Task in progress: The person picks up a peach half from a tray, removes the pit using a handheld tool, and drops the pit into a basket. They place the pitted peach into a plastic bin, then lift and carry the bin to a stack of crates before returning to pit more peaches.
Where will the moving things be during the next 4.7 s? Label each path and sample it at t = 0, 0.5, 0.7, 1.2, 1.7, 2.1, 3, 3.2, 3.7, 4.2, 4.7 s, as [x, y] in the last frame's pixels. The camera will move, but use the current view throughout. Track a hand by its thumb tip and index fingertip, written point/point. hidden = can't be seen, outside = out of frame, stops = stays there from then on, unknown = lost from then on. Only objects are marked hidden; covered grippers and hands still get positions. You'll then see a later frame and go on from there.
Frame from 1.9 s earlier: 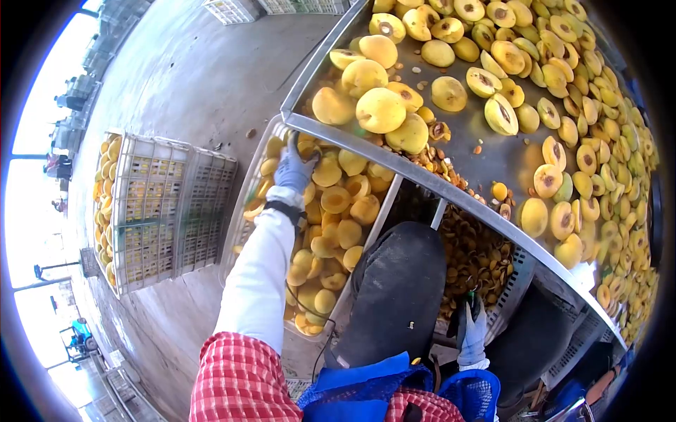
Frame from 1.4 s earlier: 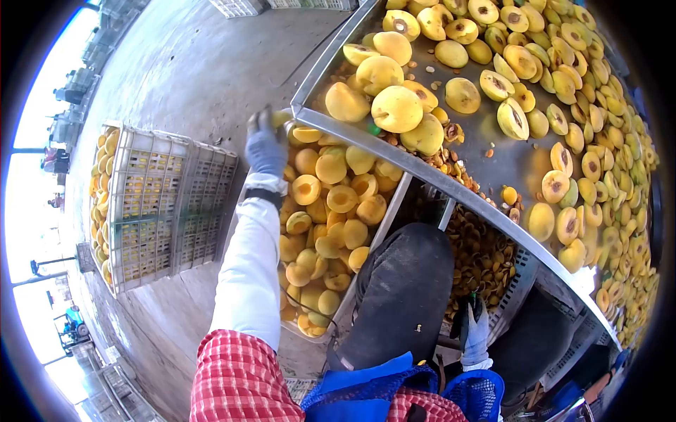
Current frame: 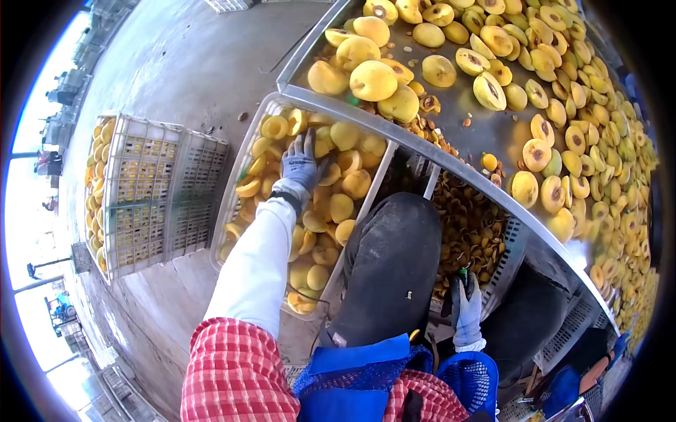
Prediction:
green-handled pitting tool: [464, 272] [468, 279] [463, 273] [461, 277] [460, 268] [469, 276] [453, 281] [457, 282] [462, 288] [469, 305] [469, 313]
left hand: [333, 158]/[309, 128] [281, 194]/[267, 182] [320, 240]/[317, 213] [372, 177]/[353, 142] [359, 146]/[356, 131] [290, 189]/[275, 170] [288, 212]/[283, 207] [298, 208]/[281, 189] [319, 219]/[299, 192] [292, 260]/[265, 250] [314, 260]/[295, 244]
right hand: [458, 280]/[465, 270] [463, 286]/[462, 281] [456, 285]/[463, 274] [456, 287]/[461, 276] [455, 273]/[461, 263] [461, 276]/[462, 269] [447, 290]/[457, 277] [452, 289]/[455, 279] [455, 294]/[453, 294] [463, 309]/[461, 310] [462, 316]/[459, 317]

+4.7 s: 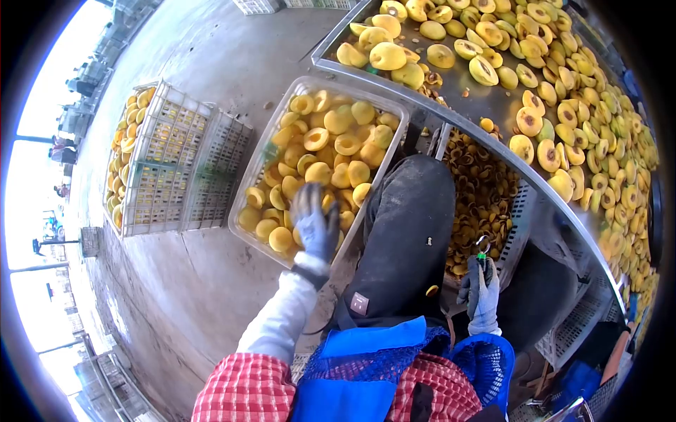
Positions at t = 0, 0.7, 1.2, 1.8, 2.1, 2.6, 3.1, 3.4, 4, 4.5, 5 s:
green-handled pitting tool: [482, 256] [483, 236] [492, 245] [546, 229] [530, 228] [527, 232] [520, 239] [516, 244] [506, 254] [501, 242] [531, 236]
yellow peach half: [521, 149] [521, 149] [521, 149] [521, 149] [529, 159] [521, 212] [507, 228] [502, 229] [321, 172] hidden hidden
left hand: [334, 204]/[318, 185] [370, 162]/[363, 139] [518, 149]/[511, 129] [537, 173]/[538, 153] [545, 166]/[533, 144] [540, 199]/[537, 193] [512, 221]/[512, 207] [503, 225]/[501, 207] [342, 190]/[334, 172] [356, 201]/[350, 178] [538, 133]/[525, 109]
right hand: [475, 260]/[473, 263] [478, 239]/[473, 241] [491, 248]/[481, 251] [544, 234]/[533, 226] [530, 231]/[518, 227] [526, 241]/[523, 236] [499, 261]/[490, 248] [499, 257]/[474, 267] [514, 255]/[500, 263] [508, 243]/[489, 247] [533, 240]/[519, 233]

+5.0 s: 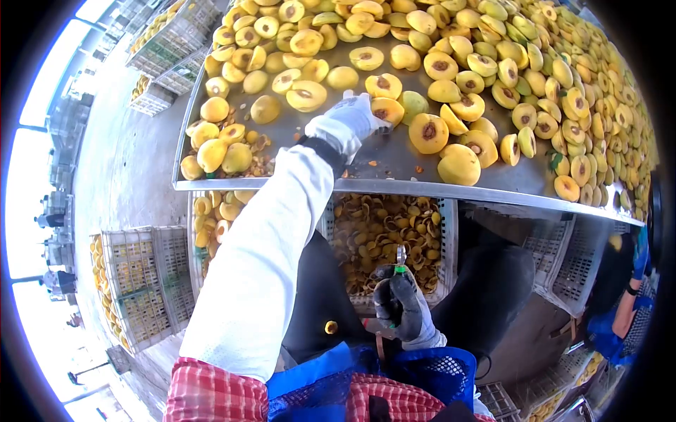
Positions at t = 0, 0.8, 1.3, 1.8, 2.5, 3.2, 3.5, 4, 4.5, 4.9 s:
green-handled pitting tool: [400, 269] [359, 284] [351, 287] [343, 289] [333, 281] [330, 274] [333, 275] [327, 270] [361, 274] [378, 258]
clear plastic bin of peach halves: [217, 234] [217, 234] [217, 234] [217, 234] [219, 259] [230, 254] [234, 254] [237, 260] stops
yellow peach half: [387, 111] [346, 263] [333, 281] [262, 272] [202, 253] hidden hidden hidden hidden hidden
yellow peach half: [265, 110] [265, 110] [265, 110] [265, 110] [265, 110] [265, 110] [265, 110] [265, 110] [265, 110] [281, 116]
left hand: [390, 125]/[369, 103] [329, 268]/[333, 244] [321, 280]/[323, 260] [240, 278]/[248, 267] [207, 260]/[195, 253] [198, 249]/[195, 251] [198, 257]/[194, 257] [216, 263]/[204, 252] [264, 127]/[246, 104] [288, 112]/[293, 111]
right hand: [400, 275]/[383, 272] [349, 300]/[358, 282] [339, 305]/[332, 308] [362, 286]/[332, 301] [346, 277]/[324, 293] [333, 274]/[327, 291] [335, 275]/[331, 292] [329, 274]/[324, 287] [363, 278]/[352, 291] [380, 261]/[364, 271]

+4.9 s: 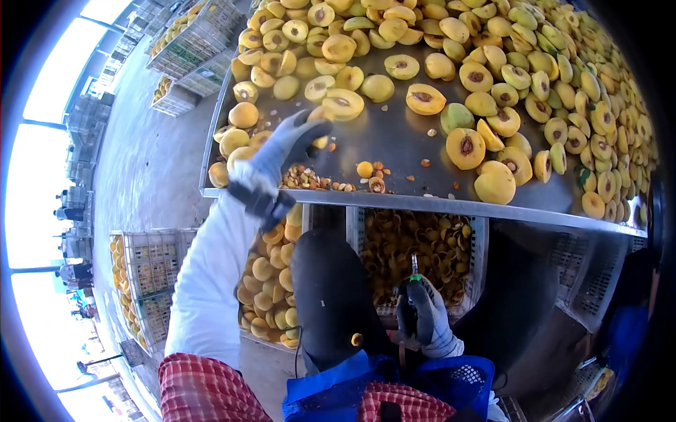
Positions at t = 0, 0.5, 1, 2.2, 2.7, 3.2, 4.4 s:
green-handled pitting tool: [415, 277] [362, 297] [371, 301] [392, 298] [396, 288] [402, 298] [377, 289]
yellow peach half: [318, 127] [347, 271] [355, 277] [331, 291] [237, 232] hidden hidden
yellow peach half: [342, 104] [342, 104] [342, 104] [342, 104] [342, 104] [342, 104] [345, 284]
left hand: [327, 123]/[330, 121] [330, 276]/[340, 256] [345, 287]/[346, 269] [312, 284]/[315, 273] [258, 238]/[238, 226] [242, 195]/[237, 183] [352, 294]/[348, 271]
right hand: [418, 280]/[401, 289] [359, 310]/[369, 296] [368, 313]/[370, 298] [410, 296]/[383, 313] [410, 288]/[382, 302] [416, 295]/[389, 317] [365, 301]/[376, 275]

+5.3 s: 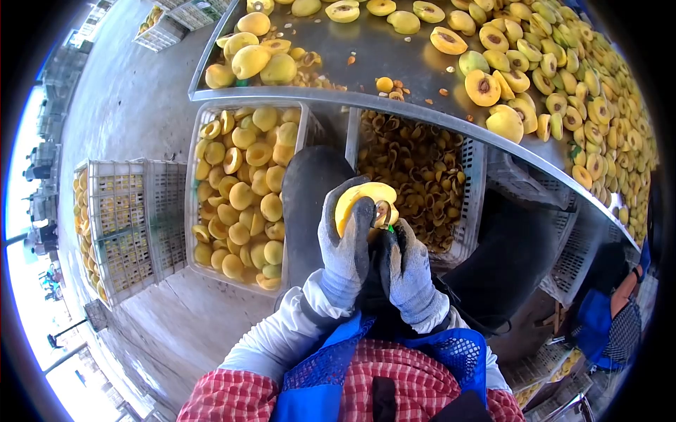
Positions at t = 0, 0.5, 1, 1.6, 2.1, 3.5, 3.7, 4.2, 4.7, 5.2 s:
green-handled pitting tool: [389, 227] [395, 224] [396, 225] [417, 221] [399, 246] [326, 36] [329, 31] [335, 47] [335, 51] [330, 52]
clear plastic bin of peach halves: [243, 194] [243, 194] [243, 194] [243, 194] [243, 194] [257, 189] stops
yellow peach half: [365, 205] [373, 205] [384, 205] [401, 201] [409, 212] [208, 242] [208, 240] [200, 246] hidden hidden
left hand: [368, 203]/[364, 185] [379, 204]/[366, 182] [393, 204]/[391, 190] [412, 205]/[404, 187] [400, 216]/[408, 199] [213, 239]/[197, 243] [213, 235]/[199, 239] [200, 243]/[192, 246] [206, 205]/[190, 194] [193, 198]/[192, 190]
right hand: [385, 239]/[386, 227] [391, 239]/[389, 217] [395, 241]/[384, 231] [418, 227]/[394, 258] [417, 236]/[392, 273] [318, 47]/[322, 53] [320, 38]/[325, 46] [329, 60]/[335, 62] [330, 61]/[336, 64] [326, 61]/[330, 63]

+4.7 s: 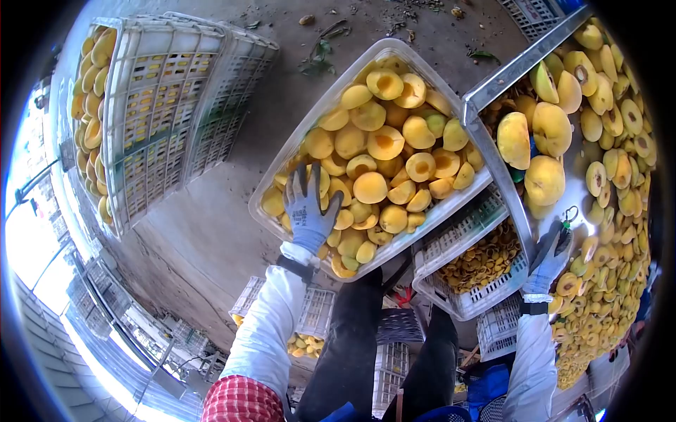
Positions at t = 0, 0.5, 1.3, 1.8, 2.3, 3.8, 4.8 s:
green-handled pitting tool: [566, 225] [565, 226] [562, 223] [574, 229] [439, 93] [281, 279] [168, 229]
clear plastic bin of peach halves: [371, 164] [371, 164] [371, 164] [371, 168] [361, 170] [229, 229] [136, 176]
left hand: [337, 195]/[318, 165] [312, 162]/[315, 150] [313, 267]/[298, 263] [291, 227]/[285, 224] [296, 234]/[302, 229] [227, 276]/[232, 275] [152, 255]/[155, 251]
right hand: [558, 228]/[555, 226] [557, 228]/[556, 224] [555, 230]/[562, 224] [562, 230]/[571, 228] [441, 110]/[445, 83] [273, 279]/[280, 276] [164, 239]/[167, 228]

